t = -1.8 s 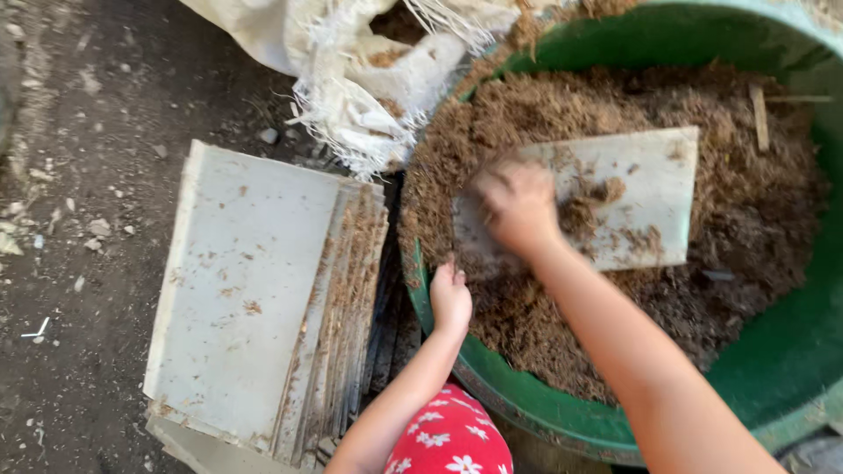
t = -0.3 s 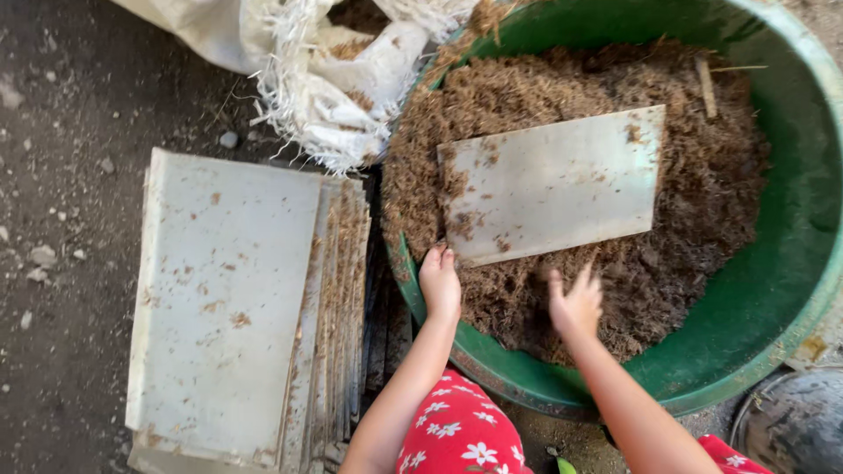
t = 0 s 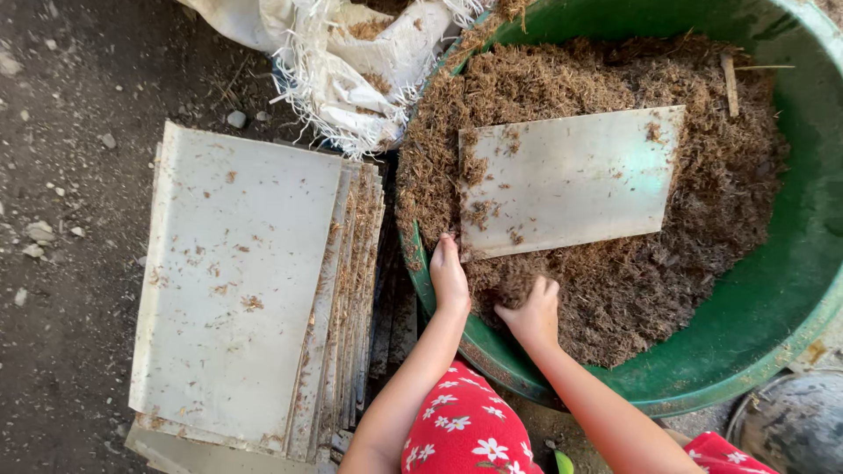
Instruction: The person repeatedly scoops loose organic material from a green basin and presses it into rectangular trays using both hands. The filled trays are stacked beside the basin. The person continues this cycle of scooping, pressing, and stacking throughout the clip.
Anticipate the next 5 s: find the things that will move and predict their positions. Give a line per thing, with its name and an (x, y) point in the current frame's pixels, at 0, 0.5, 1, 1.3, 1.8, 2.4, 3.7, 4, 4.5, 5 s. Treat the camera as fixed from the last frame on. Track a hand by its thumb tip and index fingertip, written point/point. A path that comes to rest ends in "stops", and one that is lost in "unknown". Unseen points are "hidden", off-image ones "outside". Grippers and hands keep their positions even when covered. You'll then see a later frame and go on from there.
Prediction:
translucent rectangular plastic tray: (569, 182) (572, 178) (578, 181) (574, 182) (533, 190) (586, 154) (555, 146) (555, 175) (552, 174) (544, 166)
left hand: (444, 236)/(448, 233) (436, 238)/(453, 238) (442, 235)/(453, 233) (459, 242)/(459, 232) (444, 252)/(435, 237) (476, 171)/(474, 165) (481, 232)/(469, 216) (472, 244)/(462, 227) (458, 246)/(453, 230) (457, 238)/(451, 222)
right hand: (494, 309)/(537, 278) (499, 228)/(540, 193) (614, 193)/(652, 166) (472, 221)/(479, 188) (639, 142)/(652, 120) (584, 279)/(639, 246) (540, 327)/(581, 292) (534, 305)/(561, 268) (489, 214)/(489, 181) (589, 177)/(606, 151)

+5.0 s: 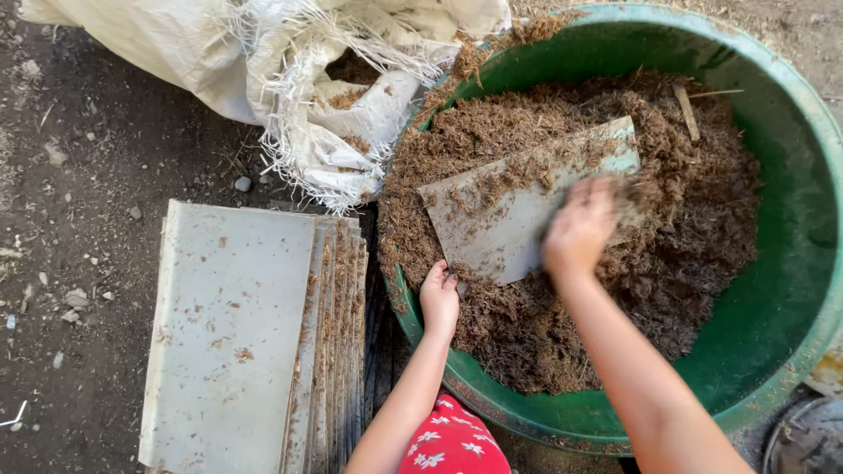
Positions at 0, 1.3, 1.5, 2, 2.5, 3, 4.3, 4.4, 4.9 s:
translucent rectangular plastic tray: (531, 199) (507, 211) (528, 207) (552, 198) (554, 200) (565, 194) (546, 207) (553, 213) (544, 216)
left hand: (454, 274)/(448, 259) (436, 283)/(434, 264) (445, 281)/(441, 263) (463, 262)/(462, 254) (448, 261)/(452, 259) (432, 271)/(438, 269) (463, 289)/(452, 274) stops
right hand: (570, 206)/(583, 181) (601, 138)/(609, 103) (657, 215)/(670, 184) (508, 343)/(552, 302) (519, 320)/(533, 267) (478, 281)/(476, 269) (443, 261)/(426, 237) (460, 236)/(440, 215) (471, 222)/(459, 198)

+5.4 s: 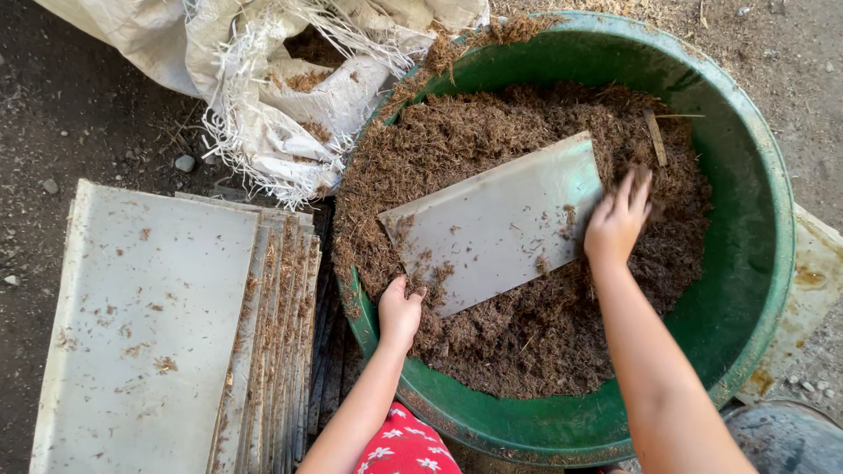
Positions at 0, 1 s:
translucent rectangular plastic tray: (495, 224) (523, 222)
left hand: (420, 292)/(408, 271) (418, 263)/(406, 249)
right hand: (609, 191)/(631, 166) (562, 301)/(589, 286)

